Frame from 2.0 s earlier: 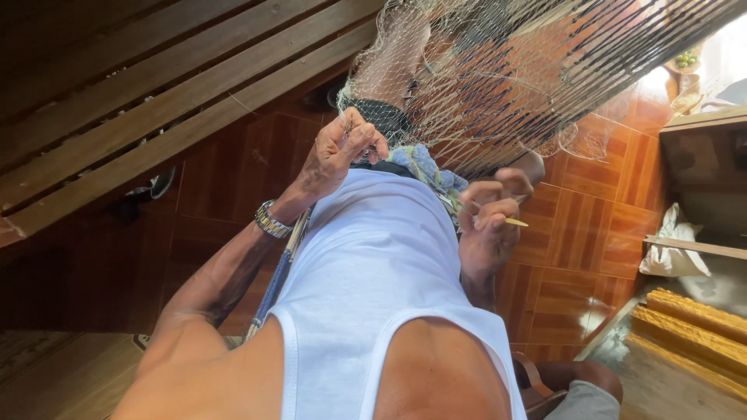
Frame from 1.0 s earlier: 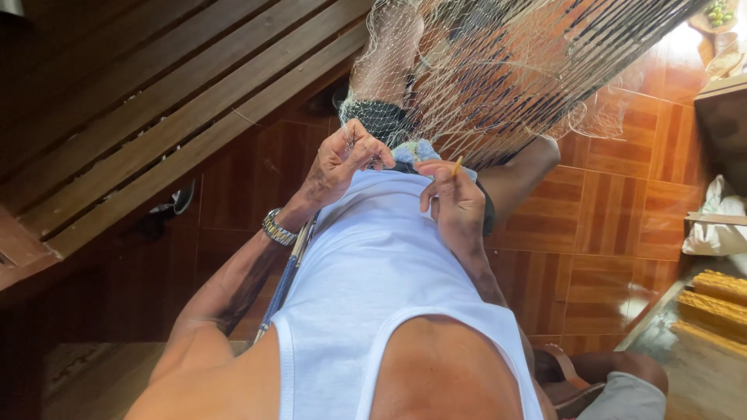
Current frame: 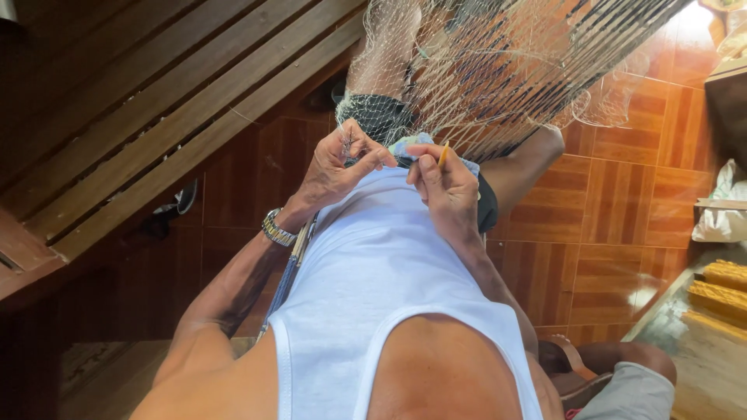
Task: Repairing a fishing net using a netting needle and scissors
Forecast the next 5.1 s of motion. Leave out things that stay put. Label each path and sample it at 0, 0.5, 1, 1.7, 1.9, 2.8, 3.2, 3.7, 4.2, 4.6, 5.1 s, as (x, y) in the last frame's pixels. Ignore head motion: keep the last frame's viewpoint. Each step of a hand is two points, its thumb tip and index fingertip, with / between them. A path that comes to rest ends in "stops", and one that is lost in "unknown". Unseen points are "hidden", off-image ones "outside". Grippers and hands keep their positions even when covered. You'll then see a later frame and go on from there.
yellow netting needle: (442, 161) (427, 170) (420, 182) (409, 189) (409, 189) (451, 199) (456, 234) (432, 238) (449, 190) (408, 169) (406, 168)
left hand: (386, 151)/(358, 158) (387, 154)/(358, 159) (386, 157)/(358, 160) (388, 160)/(360, 167) (389, 162)/(359, 166) (387, 152)/(358, 152) (402, 160)/(368, 150) (401, 152)/(365, 141) (378, 129)/(368, 149) (373, 130)/(372, 146) (383, 134)/(379, 152)
right hand: (426, 157)/(410, 152) (402, 167)/(395, 161) (399, 172)/(391, 166) (396, 179)/(385, 177) (396, 179)/(386, 178) (437, 183)/(419, 172) (434, 237)/(401, 244) (420, 252)/(393, 283) (456, 194)/(407, 212) (413, 174)/(400, 167) (410, 169)/(400, 160)

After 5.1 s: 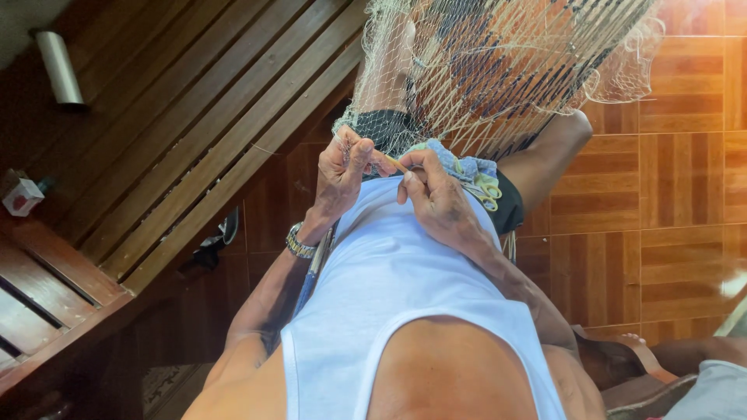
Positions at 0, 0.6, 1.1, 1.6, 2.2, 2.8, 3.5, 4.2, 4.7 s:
yellow netting needle: (407, 171) (405, 170) (405, 170) (404, 169) (398, 170) (396, 172) (403, 181) (499, 132) (484, 168)
left hand: (374, 143)/(376, 161) (367, 141)/(371, 157) (366, 140)/(371, 156) (365, 142)/(373, 159) (367, 143)/(372, 162) (381, 148)/(378, 166) (388, 153)/(383, 170) (357, 150)/(359, 153) (368, 148)/(360, 152)
right hand: (411, 173)/(401, 165) (408, 170)/(399, 164) (406, 173)/(399, 166) (405, 172)/(398, 166) (399, 164)/(392, 162) (387, 175)/(387, 156) (397, 177)/(395, 174) (479, 127)/(480, 120) (443, 167)/(439, 175)

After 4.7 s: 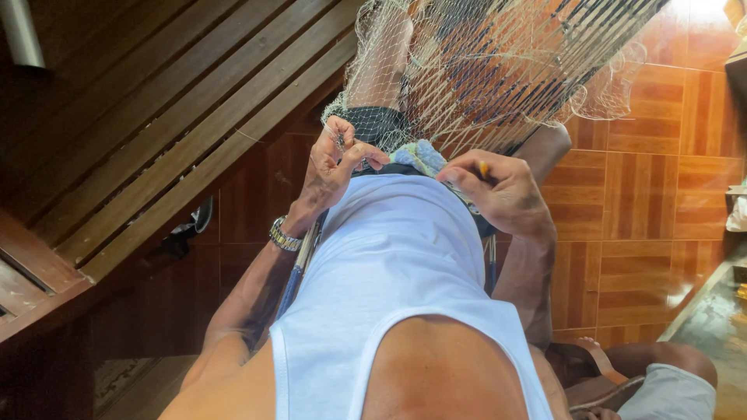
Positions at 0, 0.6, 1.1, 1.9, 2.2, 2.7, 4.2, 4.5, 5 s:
yellow netting needle: (484, 173) (556, 175) (567, 174) (562, 169) (526, 164) (484, 155) (430, 152) stops
left hand: (368, 143)/(359, 147) (371, 141)/(356, 144) (367, 137)/(354, 146) (351, 130)/(340, 140) (343, 126)/(332, 137) (346, 125)/(335, 135) (347, 121)/(332, 131) (342, 117)/(338, 126) (353, 120)/(357, 127)
right hand: (444, 168)/(439, 176) (528, 176)/(510, 177) (549, 168)/(533, 172) (547, 157)/(531, 163) (497, 155)/(485, 158) (454, 139)/(448, 143) (403, 152)/(404, 158) stops

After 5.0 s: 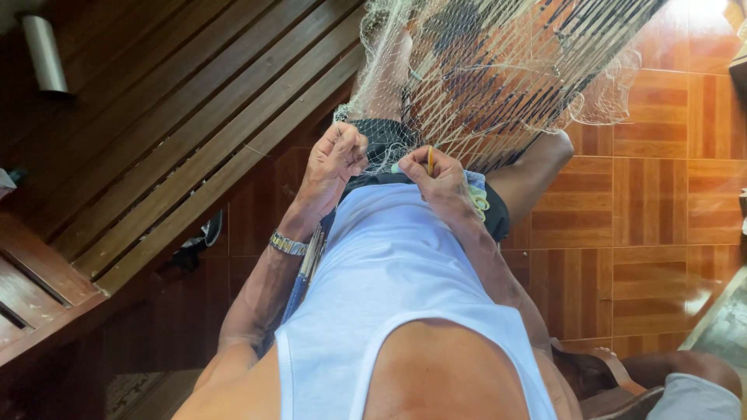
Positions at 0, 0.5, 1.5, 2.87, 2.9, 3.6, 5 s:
yellow netting needle: (431, 161) (427, 164) (412, 168) (399, 170) (399, 170) (402, 166) (400, 164)

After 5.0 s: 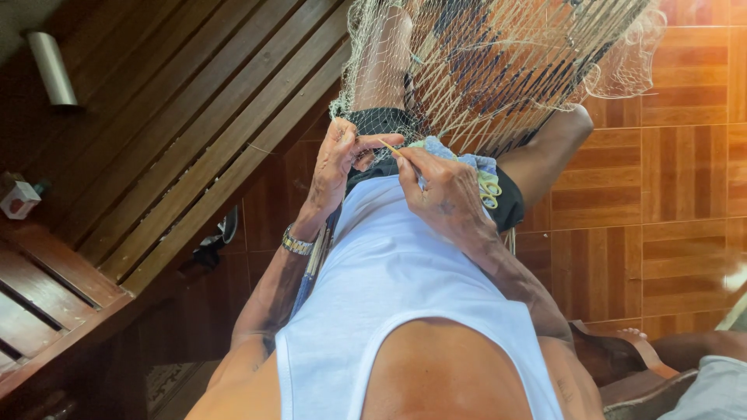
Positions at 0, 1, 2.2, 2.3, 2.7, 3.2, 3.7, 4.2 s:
yellow netting needle: (400, 155) (402, 154) (610, 202) (676, 200) outside (460, 212) (400, 142) (386, 129)
pale mesh fishing net: (385, 85) (387, 83) (369, 75) (365, 75) stops
left hand: (350, 132)/(351, 138) (354, 132)/(352, 138) (373, 145)/(343, 147) (373, 145)/(342, 145) (375, 140)/(340, 140) (348, 123)/(341, 140) stops
right hand: (400, 157)/(395, 154) (402, 156)/(395, 154) (650, 196)/(612, 206) (682, 212)/(674, 231) outside (463, 212)/(459, 214) (420, 162)/(393, 148) (413, 135)/(397, 129)

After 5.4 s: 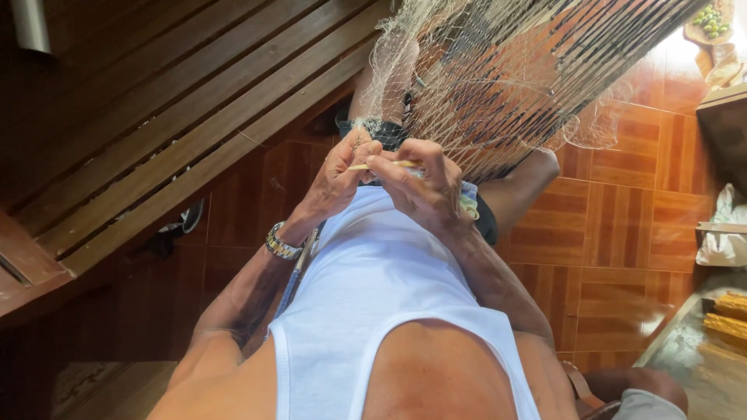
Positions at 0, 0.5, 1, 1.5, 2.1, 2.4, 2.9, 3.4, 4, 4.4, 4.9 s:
yellow netting needle: (383, 166) (387, 177) (406, 180) (445, 161) (502, 216) (523, 193) (488, 216) (481, 154) (460, 155) (455, 154) (449, 156)
pale mesh fishing net: (402, 86) (392, 90) (394, 89) (391, 90) (391, 92) (390, 95) (391, 98) (403, 97) (394, 99) stops
left hand: (370, 143)/(365, 162) (380, 146)/(366, 163) (382, 142)/(362, 159) (380, 141)/(359, 162) (375, 140)/(358, 159) (368, 148)/(350, 156) (356, 144)/(352, 152) (370, 135)/(373, 155) (364, 136)/(372, 143) (362, 136)/(365, 145) (362, 129)/(368, 139)
right hand: (381, 165)/(368, 161) (386, 201)/(378, 195) (406, 206)/(405, 190) (495, 166)/(485, 147) (565, 227)/(558, 204) (509, 181)/(509, 168) (472, 211)/(472, 219) (489, 156)/(481, 144) (433, 144)/(433, 146) (433, 143)/(432, 148) (430, 148)/(428, 151)

